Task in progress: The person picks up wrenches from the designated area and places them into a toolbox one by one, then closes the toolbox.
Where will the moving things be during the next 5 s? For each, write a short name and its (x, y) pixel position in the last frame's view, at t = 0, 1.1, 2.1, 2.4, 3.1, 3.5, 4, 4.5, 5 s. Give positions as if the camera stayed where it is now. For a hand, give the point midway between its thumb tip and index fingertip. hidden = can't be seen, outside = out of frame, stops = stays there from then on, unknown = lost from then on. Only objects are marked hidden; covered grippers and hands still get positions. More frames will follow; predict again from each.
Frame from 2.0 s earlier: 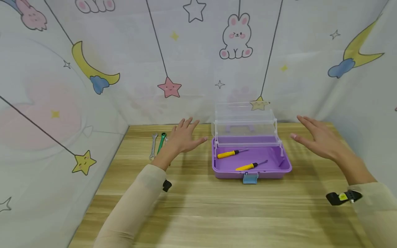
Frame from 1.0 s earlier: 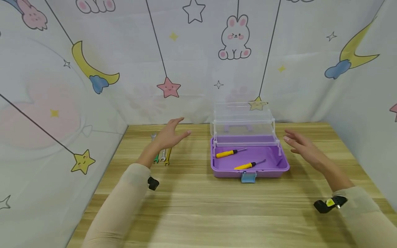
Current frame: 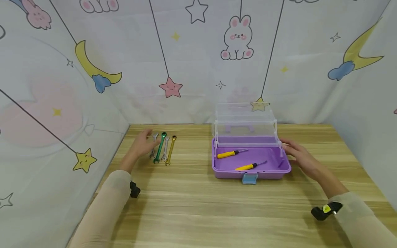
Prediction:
large silver wrench: (154, 146) (153, 144) (154, 143) (154, 143) (153, 141) (154, 136) (161, 129) (166, 128) (175, 127)
left hand: (154, 134) (151, 141) (150, 144) (150, 144) (149, 144) (149, 139) (157, 133) (163, 131) (170, 132)

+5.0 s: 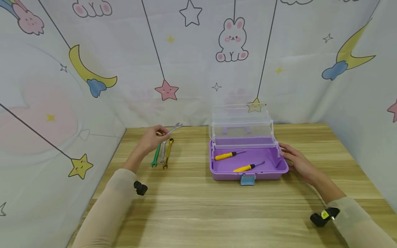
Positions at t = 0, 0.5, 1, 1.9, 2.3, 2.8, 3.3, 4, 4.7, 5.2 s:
large silver wrench: (169, 132) (182, 133) (193, 132) (220, 131) (229, 128) (238, 130) (241, 135) (242, 140) (240, 143) (236, 143)
left hand: (167, 135) (178, 136) (189, 134) (215, 133) (223, 132) (231, 134) (234, 137) (235, 140) (235, 141) (231, 138)

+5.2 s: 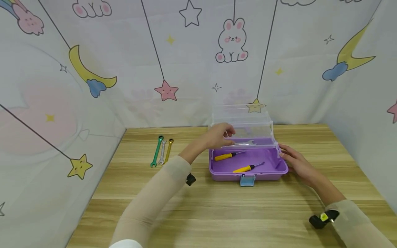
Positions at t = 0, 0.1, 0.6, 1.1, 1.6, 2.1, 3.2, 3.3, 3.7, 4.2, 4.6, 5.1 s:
left hand: (230, 139) (227, 137) (208, 130) (193, 125) (178, 126) (165, 127) (155, 140) (155, 141) (155, 145) (156, 147) stops

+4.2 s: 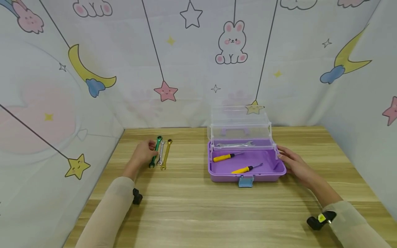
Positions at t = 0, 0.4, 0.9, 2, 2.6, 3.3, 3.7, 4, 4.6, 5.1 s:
green wrench: (156, 152) (156, 151) (155, 150) (154, 142) (162, 138) (177, 131) (188, 127) (198, 125) (216, 129) (229, 129)
left hand: (154, 147) (154, 148) (154, 149) (150, 144) (159, 139) (174, 134) (184, 131) (194, 129) (209, 132) (221, 134)

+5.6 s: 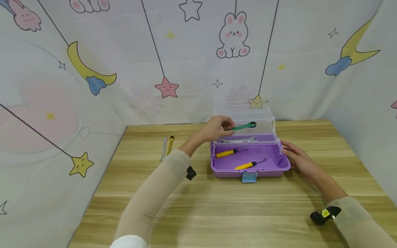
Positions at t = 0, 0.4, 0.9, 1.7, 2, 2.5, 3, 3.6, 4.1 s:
green wrench: (237, 127) (241, 129) (242, 132) (243, 135) (243, 136) stops
left hand: (230, 131) (233, 132) (235, 134) (238, 137) (238, 137) (234, 133) (213, 126) (192, 122) (181, 124)

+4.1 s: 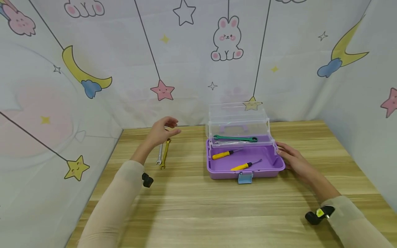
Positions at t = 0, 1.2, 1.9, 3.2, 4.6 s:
small silver wrench: (160, 154) (160, 154) (159, 152) (157, 146) (159, 135)
left hand: (176, 126) (159, 139) (158, 146) (156, 147) (159, 136)

